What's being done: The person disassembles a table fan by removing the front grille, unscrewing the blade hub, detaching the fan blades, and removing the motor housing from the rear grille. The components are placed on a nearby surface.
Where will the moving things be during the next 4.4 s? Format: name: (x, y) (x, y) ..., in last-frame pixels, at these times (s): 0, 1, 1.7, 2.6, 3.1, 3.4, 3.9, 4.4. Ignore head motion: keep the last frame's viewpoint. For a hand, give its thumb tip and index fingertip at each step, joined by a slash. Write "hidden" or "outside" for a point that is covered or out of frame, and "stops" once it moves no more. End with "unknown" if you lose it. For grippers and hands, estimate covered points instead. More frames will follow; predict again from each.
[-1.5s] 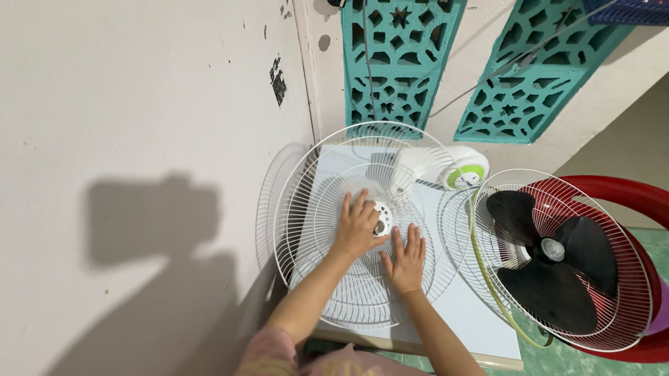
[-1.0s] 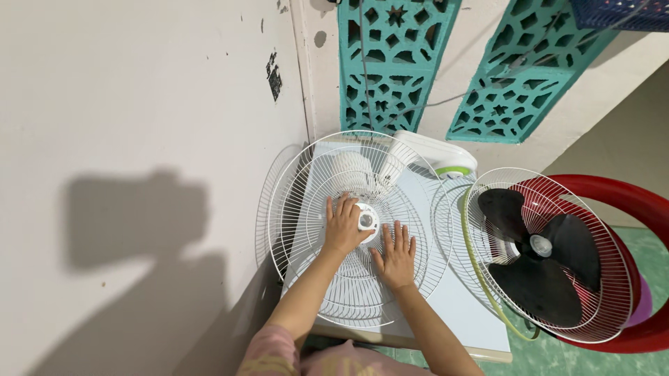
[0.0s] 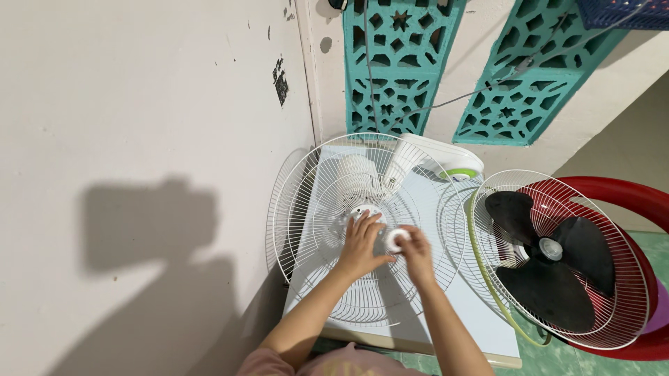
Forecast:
white wire rear fan grille: (365, 223) (373, 232) (550, 242) (566, 242) (575, 244) (573, 250) stops
white plastic lock nut: (397, 240) (456, 287) outside (656, 258) (557, 245) (548, 245) (562, 254) (562, 254)
left hand: (393, 259)/(381, 225) (318, 156)/(323, 149) (446, 184)/(448, 158) (474, 212)/(476, 185) (522, 245)/(540, 225) (522, 260)/(540, 239) (485, 207)/(488, 182) (355, 187)/(331, 185)
right hand: (403, 236)/(403, 225) (459, 285)/(453, 266) outside (658, 253)/(666, 247) (554, 243)/(549, 236) (546, 244)/(550, 235) (499, 203)/(500, 186) (397, 183)/(406, 184)

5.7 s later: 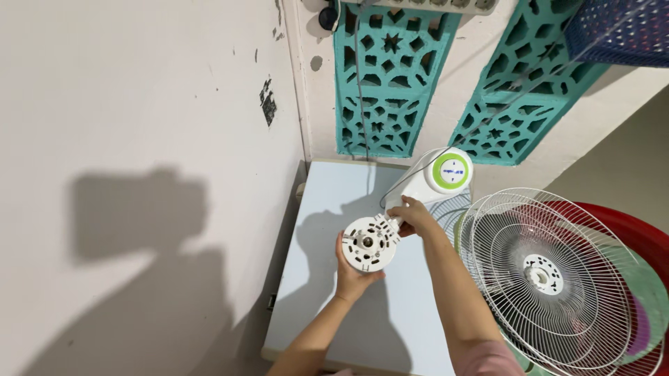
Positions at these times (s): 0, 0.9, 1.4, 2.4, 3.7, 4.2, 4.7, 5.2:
white fan motor body with green dial: (395, 214) (403, 219) (392, 216) (396, 221) (389, 221) (383, 221) (388, 222) (394, 222)
grey fan power cord: (460, 141) (488, 97) (431, 201) (339, 192) stops
left hand: (385, 274)/(341, 235) (386, 271)/(350, 234) (377, 267)/(339, 232) (376, 277)/(340, 232) (373, 281)/(344, 236) (375, 291)/(350, 248) stops
right hand: (390, 213)/(404, 198) (491, 55)/(508, 21) (418, 171)/(420, 142) (408, 234)/(401, 222) (401, 236)/(392, 227) (395, 235)/(391, 229) (403, 231)/(397, 221) (413, 235)/(403, 225)

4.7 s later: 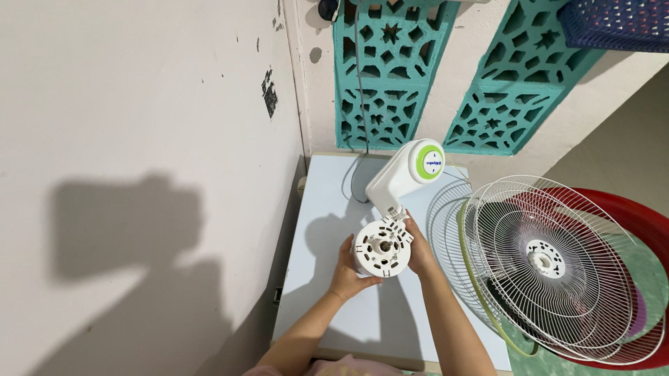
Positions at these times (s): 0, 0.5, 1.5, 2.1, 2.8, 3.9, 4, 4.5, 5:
white fan motor body with green dial: (393, 211) (399, 211) (387, 209) (380, 203) (391, 210) (391, 210) (392, 210) (389, 209) (389, 214)
left hand: (383, 283)/(351, 236) (386, 283)/(354, 235) (386, 270)/(355, 231) (391, 271)/(352, 236) (388, 283)/(369, 234) (384, 284)/(358, 236) (384, 284)/(359, 237) (370, 277)/(355, 232) (364, 286)/(354, 235)
right hand: (409, 219)/(402, 210) (418, 224)/(407, 214) (388, 188)/(368, 199) (377, 185)/(371, 198) (385, 200)/(383, 209) (418, 204)/(398, 207) (420, 209)/(401, 210) (407, 218)/(388, 224) (407, 223)/(387, 229)

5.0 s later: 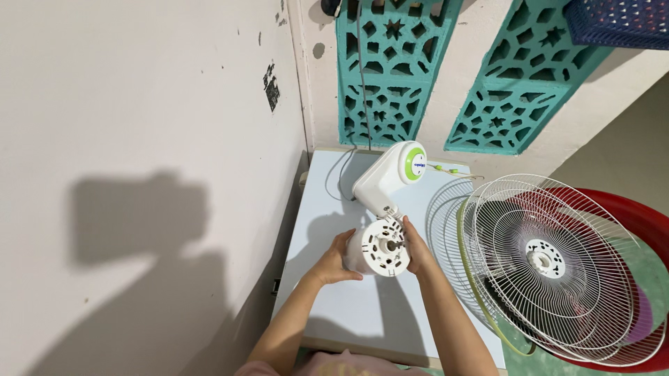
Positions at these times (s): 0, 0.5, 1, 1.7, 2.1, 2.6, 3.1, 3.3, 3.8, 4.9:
white wire rear fan grille: (546, 259) (546, 259) (546, 259) (546, 259) (546, 259) (546, 259) (557, 257) (550, 254) (530, 222) (465, 222)
white plastic lock nut: (540, 260) (540, 260) (540, 260) (540, 260) (540, 260) (540, 260) (549, 256) (557, 253) outside (550, 313)
white fan motor body with green dial: (388, 210) (388, 207) (403, 220) (384, 209) (385, 207) (392, 206) (392, 206) (392, 206) (392, 206) (386, 210)
left hand: (361, 280)/(353, 229) (355, 266)/(344, 217) (400, 262)/(386, 228) (375, 260)/(367, 231) (371, 257)/(349, 214) (490, 253)/(465, 226) (498, 256)/(469, 226) (482, 256)/(466, 225) (443, 237)/(429, 213) (379, 264)/(350, 214)
right hand: (405, 218)/(386, 224) (414, 216)/(402, 214) (426, 238)/(418, 229) (396, 229)/(388, 219) (399, 234)/(399, 226) (556, 259)/(569, 243) (525, 260)/(542, 242) (546, 250)/(549, 245) (667, 249)/(657, 262) (548, 298)/(520, 276)

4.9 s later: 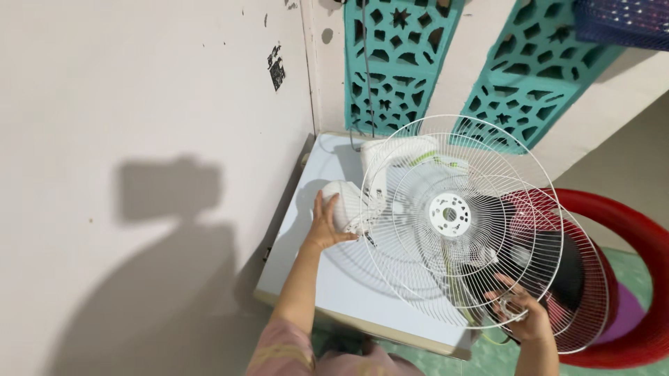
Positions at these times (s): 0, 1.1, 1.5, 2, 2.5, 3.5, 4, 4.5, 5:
white wire rear fan grille: (451, 215) (433, 199) (397, 193) (374, 187) (366, 196) (362, 205) (362, 205) (364, 207) (356, 200)
white plastic lock nut: (512, 307) (493, 295) (476, 277) (455, 268) (445, 276) (426, 289) (416, 296) (423, 297) (415, 284)
white fan motor body with green dial: (372, 193) (384, 191) (373, 186) (382, 183) (381, 182) (384, 182) (388, 182) (387, 182) (378, 173)
left hand: (356, 242)/(334, 192) (341, 202)/(341, 187) (316, 155)/(326, 146) (331, 184)/(340, 179) (340, 189)/(348, 184) (336, 189)/(345, 187) (331, 189)/(341, 187) (316, 196)/(327, 194) (351, 233)/(338, 193)
right hand: (514, 294)/(494, 271) (498, 284)/(480, 264) (480, 263)/(458, 246) (456, 255)/(433, 241) (445, 261)/(426, 247) (423, 276)/(412, 261) (420, 279)/(407, 268) (429, 274)/(415, 269) (415, 267)/(406, 260)

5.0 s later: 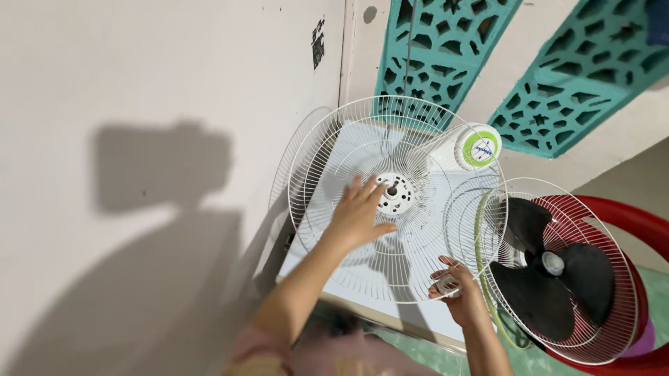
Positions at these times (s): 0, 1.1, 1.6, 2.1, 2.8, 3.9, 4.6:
white plastic lock nut: (447, 285) (398, 184) (394, 193) stops
left hand: (395, 229)/(381, 187) (390, 226)/(388, 171) (389, 229)/(380, 167) stops
right hand: (454, 268)/(441, 260) (405, 200)/(396, 170) (398, 210)/(389, 183) (398, 214)/(396, 175) (404, 210)/(403, 186) (399, 212)/(398, 183) (395, 211)/(402, 186)

